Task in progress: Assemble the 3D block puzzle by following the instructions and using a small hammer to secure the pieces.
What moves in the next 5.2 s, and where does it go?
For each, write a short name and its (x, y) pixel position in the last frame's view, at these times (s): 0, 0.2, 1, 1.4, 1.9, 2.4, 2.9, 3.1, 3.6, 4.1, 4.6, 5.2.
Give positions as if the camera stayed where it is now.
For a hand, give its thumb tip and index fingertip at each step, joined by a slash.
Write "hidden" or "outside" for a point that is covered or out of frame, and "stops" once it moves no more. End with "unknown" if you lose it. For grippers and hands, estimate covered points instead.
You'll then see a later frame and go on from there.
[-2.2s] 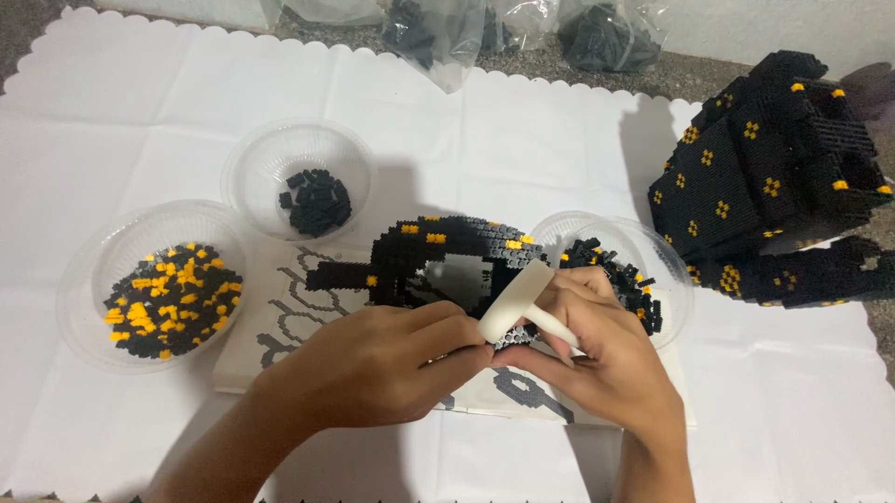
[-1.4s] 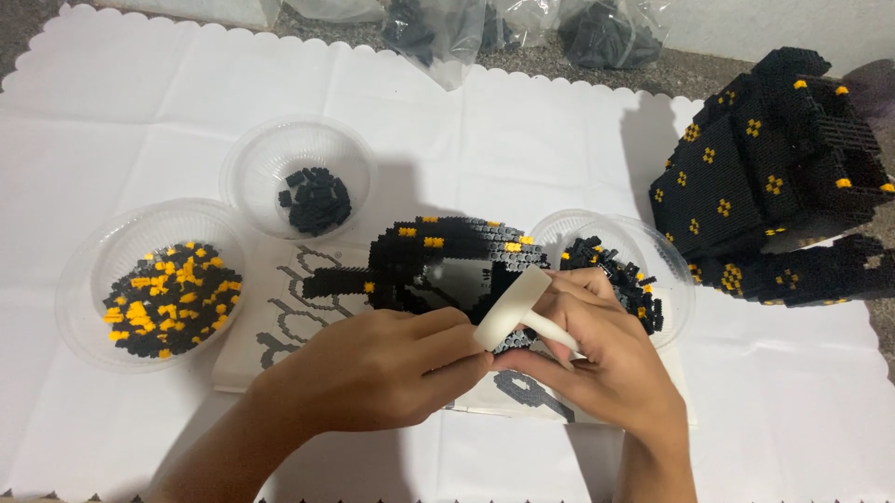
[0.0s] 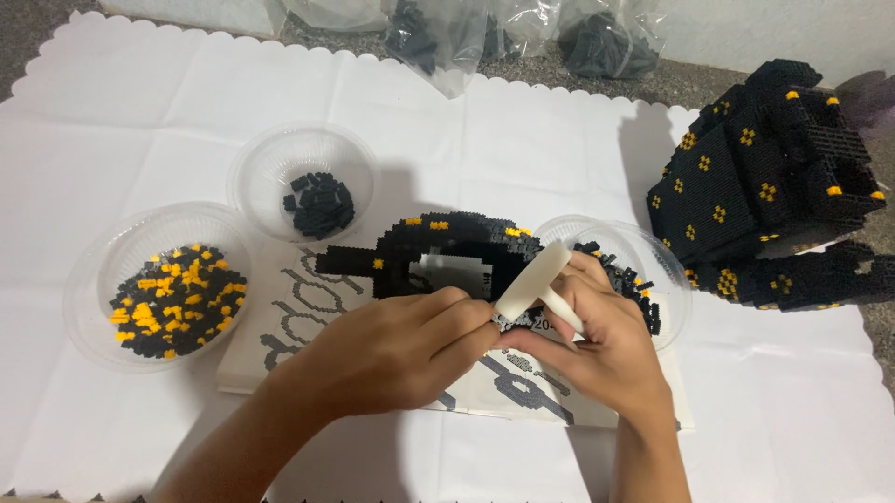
small white hammer: (543, 291) (545, 289) (554, 262) (560, 243) (602, 236) (562, 249) (553, 264) (551, 268) (555, 274) (567, 239) (559, 235) (557, 267)
round black and yellow block model with ears: (456, 271) (458, 271) (465, 274) (472, 271) (469, 270) (468, 272) (471, 272) (473, 272) (476, 274) (466, 274) (455, 276) (457, 276)
left hand: (486, 338)/(491, 329) (486, 341)/(495, 329) (483, 311)/(499, 299) (474, 273)/(502, 270) (490, 275)/(486, 272) (494, 274)/(486, 275) (499, 279)/(489, 273) (498, 280)/(490, 272) (486, 282)/(488, 275) (511, 303)/(509, 256) (487, 296)/(511, 253) (485, 297)/(514, 255)
right hand: (504, 336)/(579, 338) (505, 337)/(579, 337) (500, 321)/(579, 320) (501, 300)/(578, 302) (619, 272)/(596, 289) (603, 290)/(584, 273) (590, 306)/(576, 257) (590, 311)/(574, 261) (603, 316)/(581, 307) (611, 281)/(588, 244) (609, 276)/(581, 231) (602, 308)/(585, 254)

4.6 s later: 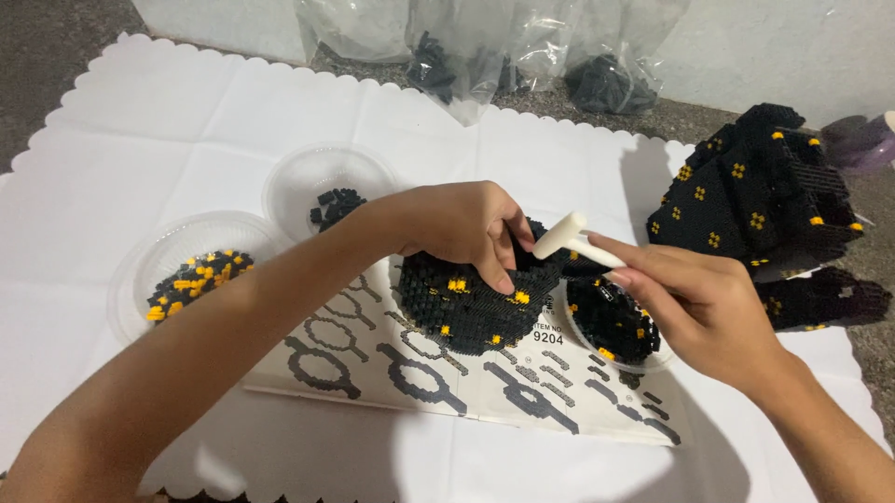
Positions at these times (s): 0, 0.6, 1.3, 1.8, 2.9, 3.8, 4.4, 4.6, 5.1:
small white hammer: (573, 242) (570, 272) (536, 269) (533, 267) (550, 239) (559, 227) stops
left hand: (508, 294)/(528, 259) (507, 294)/(531, 261) (503, 298)/(530, 258) (503, 296)/(534, 252) (516, 296)/(528, 273) (531, 283)/(528, 257) (508, 292)/(522, 254) (504, 292)/(515, 255) (513, 282)/(521, 253)
right hand: (618, 279)/(593, 239) (611, 310)/(596, 261) (584, 303)/(553, 254) (582, 299)/(554, 253) (534, 287)/(558, 274) (528, 285)/(580, 278) (534, 287)/(531, 266) stops

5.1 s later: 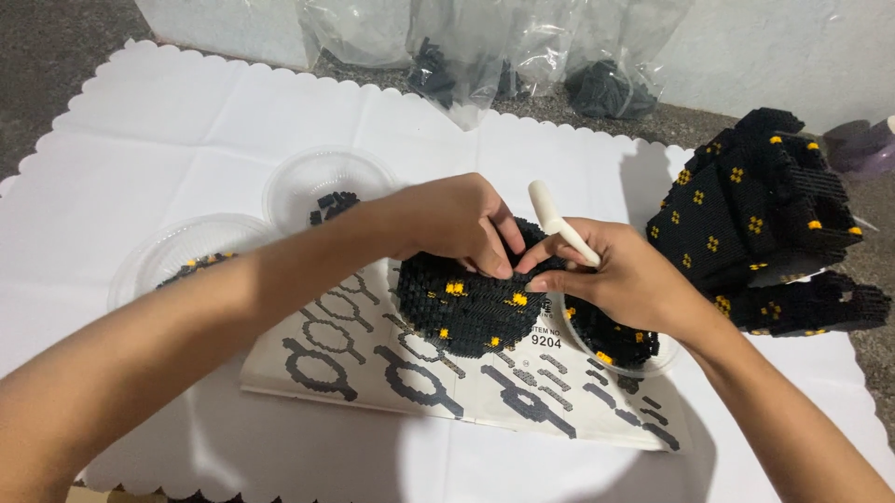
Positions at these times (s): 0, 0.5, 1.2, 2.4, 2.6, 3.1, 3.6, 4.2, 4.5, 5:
small white hammer: (555, 224) (554, 224) (578, 230) (563, 202) (562, 201) (548, 207) (547, 206) (553, 208) (551, 208) (546, 212)
left hand: (508, 278)/(517, 250) (504, 274)/(508, 249) (507, 315)/(511, 278) (517, 319)/(497, 285) (525, 318)/(503, 284) (512, 317)/(532, 273) (506, 319)/(526, 280) (505, 307)/(514, 287) (509, 314)/(506, 289) (503, 314)/(525, 283)
right hand: (530, 284)/(522, 265) (529, 287)/(525, 271) (533, 290)/(574, 288) (540, 285)/(578, 273) (534, 288)/(573, 273) (535, 286)/(567, 271) (536, 288)/(563, 275) (536, 288)/(573, 275) (543, 290)/(577, 277) (543, 285)/(567, 278)

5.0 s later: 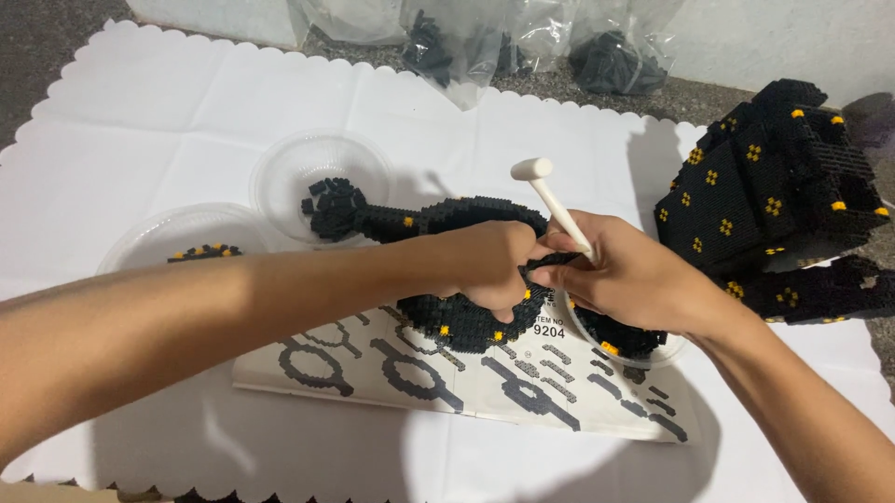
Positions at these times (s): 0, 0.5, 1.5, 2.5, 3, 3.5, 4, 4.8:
small white hammer: (547, 194) (541, 194) (533, 197) (616, 199) (560, 274) (583, 266) (554, 273) (547, 289)
left hand: (501, 303)/(525, 269) (503, 312)/(509, 283) (500, 308)/(509, 271) (511, 317)/(525, 253) (511, 313)/(529, 260) (506, 315)/(530, 255) (510, 316)/(530, 275) (510, 316)/(530, 249)
right hand: (543, 272)/(569, 265) (540, 274)/(567, 260) (535, 292)/(555, 275) (622, 244)/(622, 252) (615, 310)/(590, 270) (626, 296)/(619, 257) (608, 307)/(589, 262) (606, 318)/(578, 275)

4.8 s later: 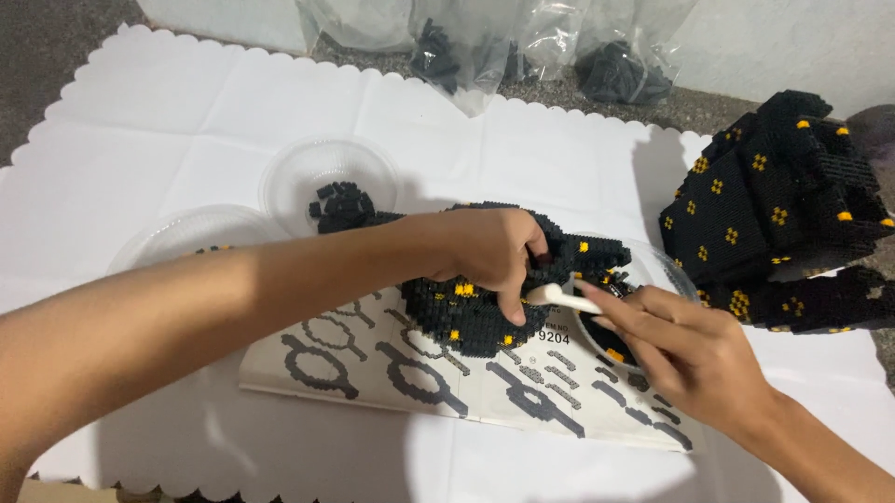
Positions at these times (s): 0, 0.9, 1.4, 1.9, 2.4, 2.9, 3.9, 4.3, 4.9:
small white hammer: (559, 298) (579, 216) (579, 219) (568, 221) (573, 219) stops
left hand: (523, 324)/(541, 257) (531, 300)/(533, 277) (530, 297)/(523, 274) (539, 262)/(536, 273) (504, 291)/(526, 282) (511, 277)/(529, 268) (474, 321)/(508, 274) (491, 295)/(511, 272) (493, 293)/(510, 269)
right hand: (618, 326)/(591, 284) (580, 256)/(574, 236) (582, 259)/(573, 239) (575, 257)/(567, 241) (577, 258)/(565, 243) (578, 260)/(567, 243) (577, 265)/(566, 250) (582, 264)/(572, 245) (580, 265)/(571, 246)

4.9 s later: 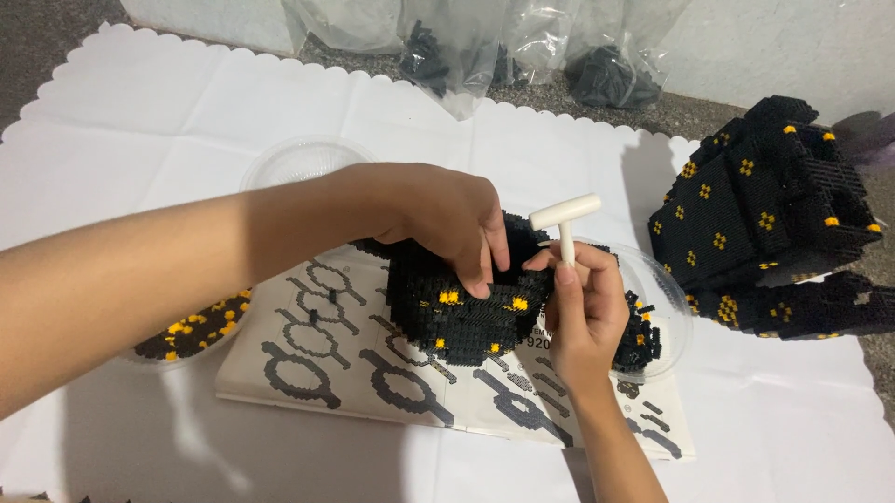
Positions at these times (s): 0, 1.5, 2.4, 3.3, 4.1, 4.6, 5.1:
small white hammer: (566, 226) (536, 239) (535, 228) stops
left hand: (483, 294)/(500, 271) (504, 311)/(517, 250) (507, 283)/(502, 256) (506, 280)/(493, 249) (506, 280)/(494, 274) (506, 276)/(497, 275) (510, 283)/(485, 278)
right hand: (569, 267)/(560, 247) (546, 270)/(554, 242) (542, 264)/(543, 227) stops

